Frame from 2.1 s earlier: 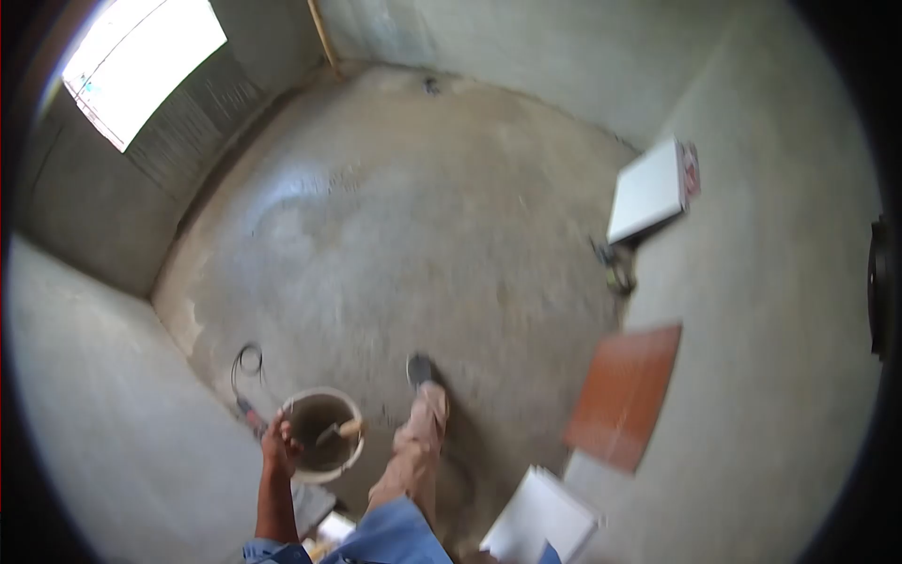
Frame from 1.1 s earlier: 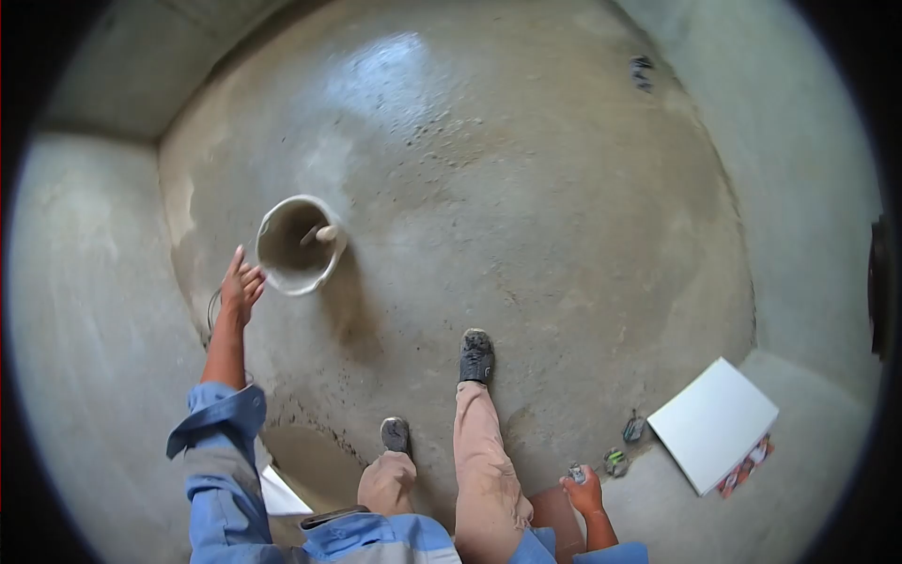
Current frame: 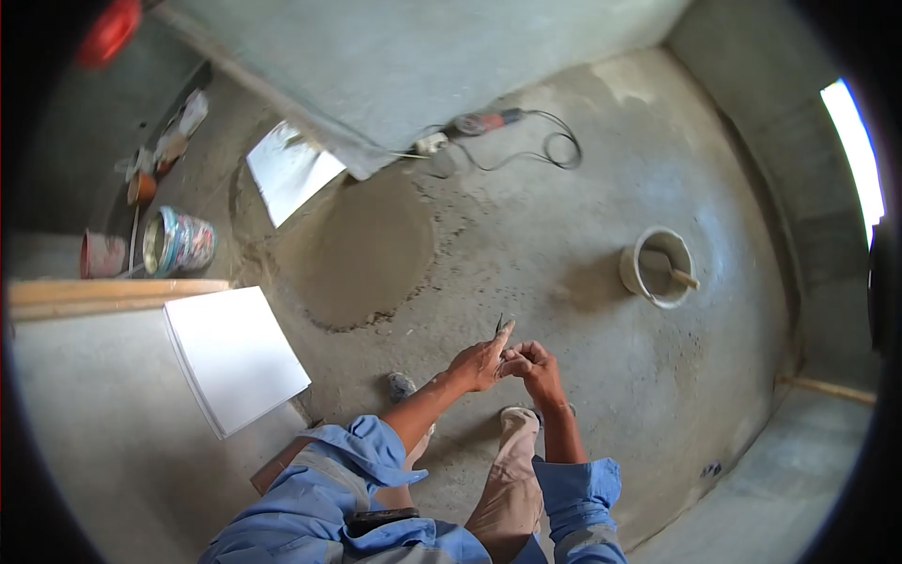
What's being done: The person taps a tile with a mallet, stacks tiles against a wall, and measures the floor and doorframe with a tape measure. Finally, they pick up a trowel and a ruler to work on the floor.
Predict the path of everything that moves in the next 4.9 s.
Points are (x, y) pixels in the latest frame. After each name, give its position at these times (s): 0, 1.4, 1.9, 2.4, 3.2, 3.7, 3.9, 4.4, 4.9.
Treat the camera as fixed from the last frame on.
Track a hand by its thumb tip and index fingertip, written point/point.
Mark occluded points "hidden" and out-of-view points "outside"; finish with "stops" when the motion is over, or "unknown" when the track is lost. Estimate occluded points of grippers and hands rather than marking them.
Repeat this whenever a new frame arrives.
tape measure: (507, 358) (377, 249) (328, 228) (286, 223) (291, 214) stops
left hand: (525, 366)/(508, 333) (398, 292)/(414, 305) (338, 265)/(342, 283) (259, 251)/(253, 266) (260, 241)/(250, 253) stops
right hand: (514, 354)/(512, 349) (355, 213)/(363, 215) (311, 184)/(318, 184) (311, 198)/(311, 203) (320, 189)/(320, 194) stops

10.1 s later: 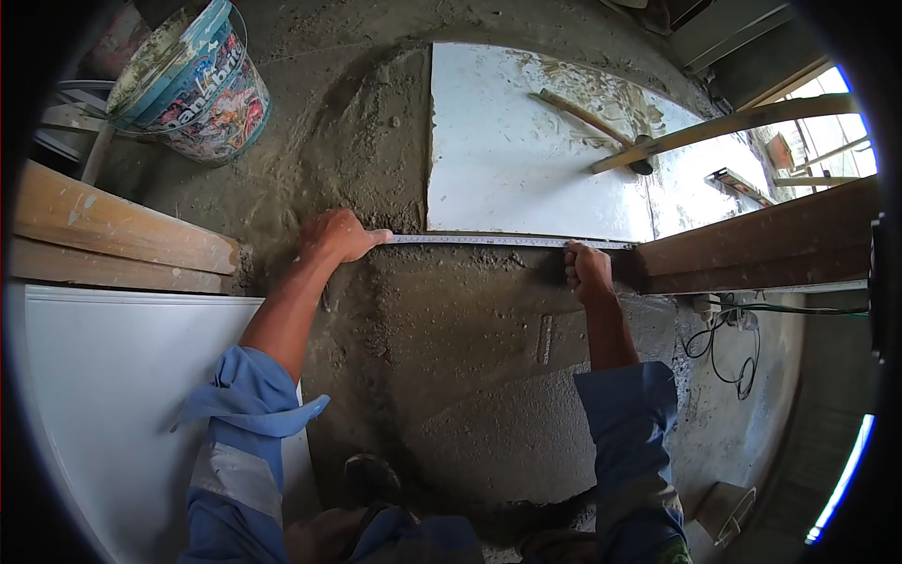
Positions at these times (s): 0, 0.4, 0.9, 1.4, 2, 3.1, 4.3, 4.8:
tape measure: (490, 240) (489, 240) (489, 249) (546, 373) (618, 408) (626, 408) stops
left hand: (391, 237)/(342, 233) (390, 236)/(341, 232) (364, 256)/(323, 273) (463, 480)/(458, 473) (580, 497)/(570, 521) (587, 481)/(573, 507) (585, 476)/(567, 501) (583, 476)/(563, 501)
right hand: (571, 242)/(569, 250) (570, 242)/(568, 250) (579, 240)/(573, 247) (611, 263)/(599, 268) (629, 318)/(630, 322) (636, 309)/(636, 314) stops

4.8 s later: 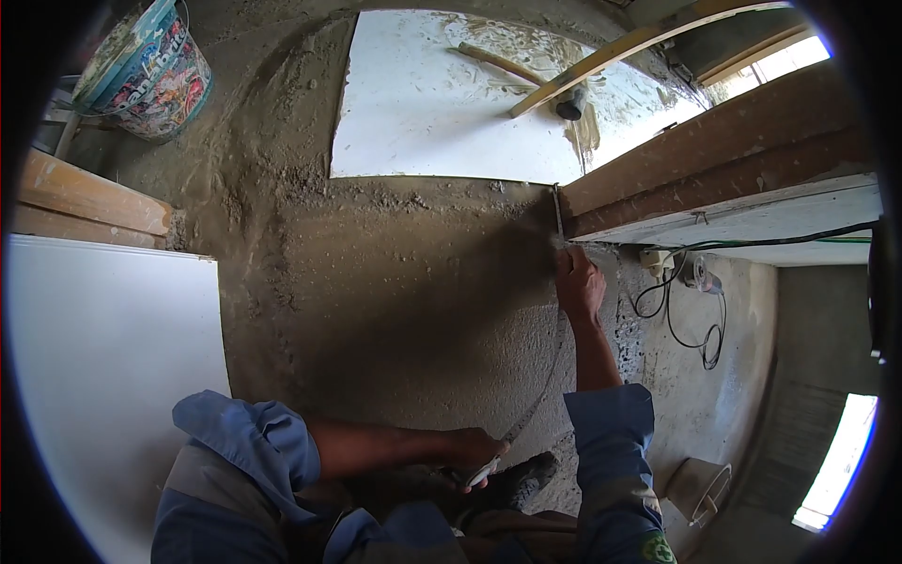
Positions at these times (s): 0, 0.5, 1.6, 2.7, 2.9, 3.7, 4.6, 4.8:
tape measure: (555, 361) (555, 362) (553, 364) (554, 363) (554, 364) (554, 366) (556, 357) (575, 336)
left hand: (507, 444)/(487, 472) (506, 442)/(485, 471) (506, 441)/(485, 470) (506, 444)/(484, 472) (504, 444)/(482, 471) (503, 443)/(482, 470) (477, 463)/(471, 484) (480, 465)/(479, 483)
right hand: (563, 253)/(568, 260) (564, 254)/(568, 257) (565, 254)/(569, 258) (563, 254)/(567, 259) (560, 254)/(565, 259) (561, 254)/(566, 260) (608, 250)/(601, 248) (636, 252)/(624, 243)

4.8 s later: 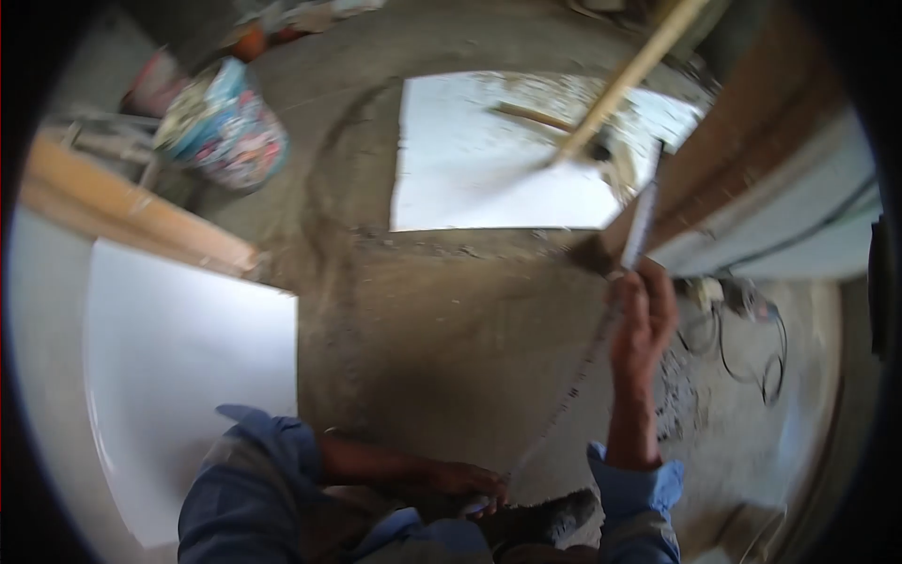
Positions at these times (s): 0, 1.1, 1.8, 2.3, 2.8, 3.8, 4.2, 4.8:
tape measure: (586, 364) (534, 384) (524, 339) (523, 329) (551, 308) (190, 268) (197, 148) (193, 47)
left hand: (500, 486)/(500, 505) (488, 448)/(493, 467) (471, 435)/(480, 448) (466, 446)/(474, 459) (442, 458)/(453, 469) (123, 348)/(154, 375) (105, 248)/(132, 283) (145, 88)/(149, 108)
right hand: (630, 277)/(621, 271) (595, 313)/(598, 302) (552, 273)/(550, 286) (551, 237)/(543, 259) (574, 247)/(558, 288) unknown

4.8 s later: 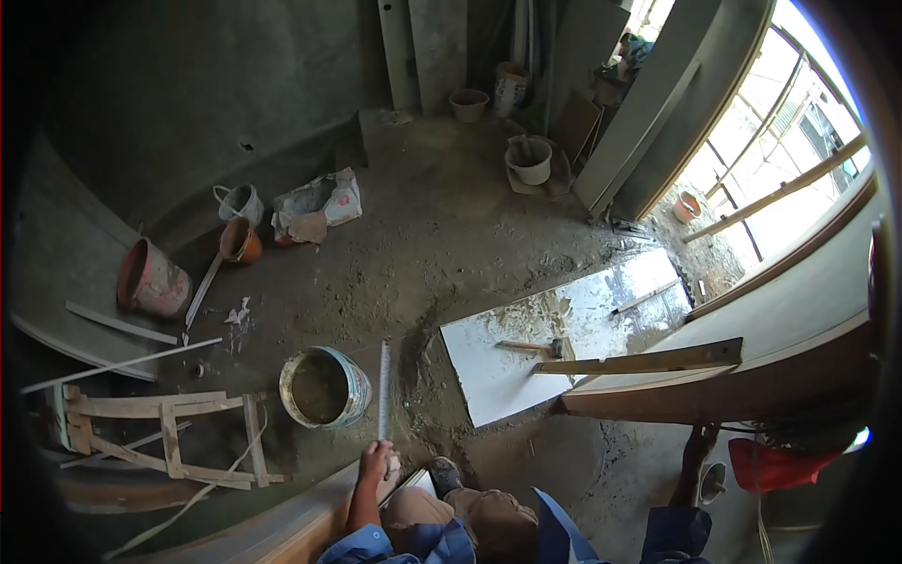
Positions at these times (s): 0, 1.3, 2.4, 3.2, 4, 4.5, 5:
tape measure: (385, 405) (324, 170) (481, 123) (512, 146) (517, 151) (537, 153) (565, 194)
machete with long curved blade: hidden hidden (559, 124) (552, 139) (572, 116) (573, 167) (555, 190)
left hand: (385, 442)/(391, 447) (309, 197)/(310, 207) (478, 126)/(476, 133) (502, 142)/(500, 147) (503, 146)/(499, 152) (523, 152)/(517, 155) (551, 181)/(540, 182)
right hand: (698, 416)/(710, 410) (530, 376)/(533, 389) (549, 141)/(551, 148) (562, 155)/(564, 157) (562, 142)/(565, 144) (541, 173)/(543, 179) (530, 182)/(526, 189)

